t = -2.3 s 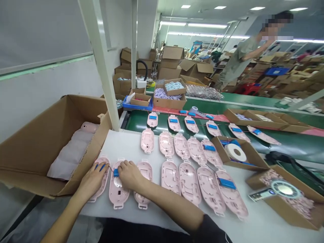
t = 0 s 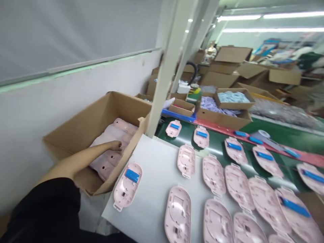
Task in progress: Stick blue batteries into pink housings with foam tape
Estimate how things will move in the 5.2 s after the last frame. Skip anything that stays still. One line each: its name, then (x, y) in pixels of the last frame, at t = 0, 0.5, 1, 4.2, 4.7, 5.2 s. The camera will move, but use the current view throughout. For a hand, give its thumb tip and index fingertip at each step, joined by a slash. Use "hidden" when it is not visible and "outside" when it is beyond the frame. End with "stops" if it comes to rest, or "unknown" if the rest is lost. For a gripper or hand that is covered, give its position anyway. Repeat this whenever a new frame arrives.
empty pink housing: (186, 161) (186, 161) (186, 161) (199, 162) stops
empty pink housing: (214, 175) (214, 175) (214, 175) (214, 175) (219, 170) (224, 172)
empty pink housing: (239, 186) (239, 186) (239, 186) (239, 186) (239, 186) (249, 188)

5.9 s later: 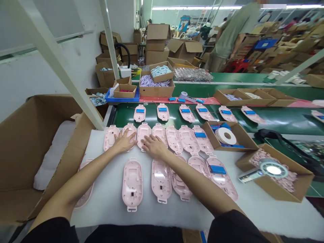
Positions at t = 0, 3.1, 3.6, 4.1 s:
empty pink housing: hidden hidden (96, 141) (102, 138)
right hand: (141, 146)/(140, 140) (144, 141)/(143, 135) (147, 166)/(144, 162) (209, 139)/(201, 134)

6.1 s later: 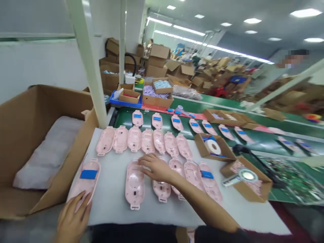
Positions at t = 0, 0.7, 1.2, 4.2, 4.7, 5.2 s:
pink housing with blue battery: (84, 186) (111, 189) (180, 192) hidden hidden hidden
empty pink housing: hidden hidden hidden (84, 141) (118, 146) (172, 153)
left hand: (82, 209)/(91, 200) (114, 186)/(116, 175) (176, 183)/(188, 174) (79, 149)/(83, 138) unknown
right hand: (139, 169)/(134, 166) (167, 196)/(163, 184) (223, 227)/(203, 189) unknown

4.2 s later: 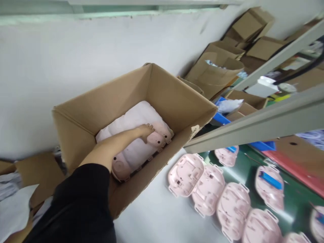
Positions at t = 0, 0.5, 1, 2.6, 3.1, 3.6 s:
empty pink housing: (155, 138) (204, 195) outside outside outside outside

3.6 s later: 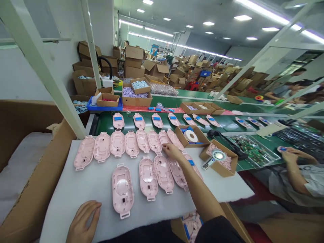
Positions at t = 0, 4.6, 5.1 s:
right hand: (163, 147)/(161, 146) (166, 175)/(165, 170) (172, 184)/(170, 178)

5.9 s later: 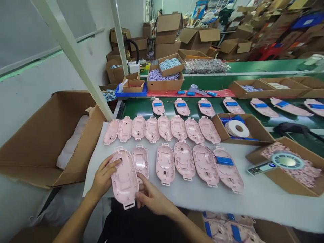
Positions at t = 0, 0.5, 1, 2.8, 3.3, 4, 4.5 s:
pink housing with blue battery: (228, 169) (228, 169) (237, 171) hidden hidden hidden hidden
empty pink housing: (125, 177) (116, 169) (124, 165) (124, 164) (124, 164) (125, 162) (107, 161)
empty pink housing: hidden hidden hidden (67, 168) (106, 174) (178, 186) (241, 178)
left hand: (115, 169)/(118, 174) (110, 163)/(114, 163) (119, 160)/(124, 158) (78, 146)/(76, 149) unknown
right hand: (135, 194)/(134, 172) (194, 173)/(191, 166) (253, 180)/(257, 178) unknown

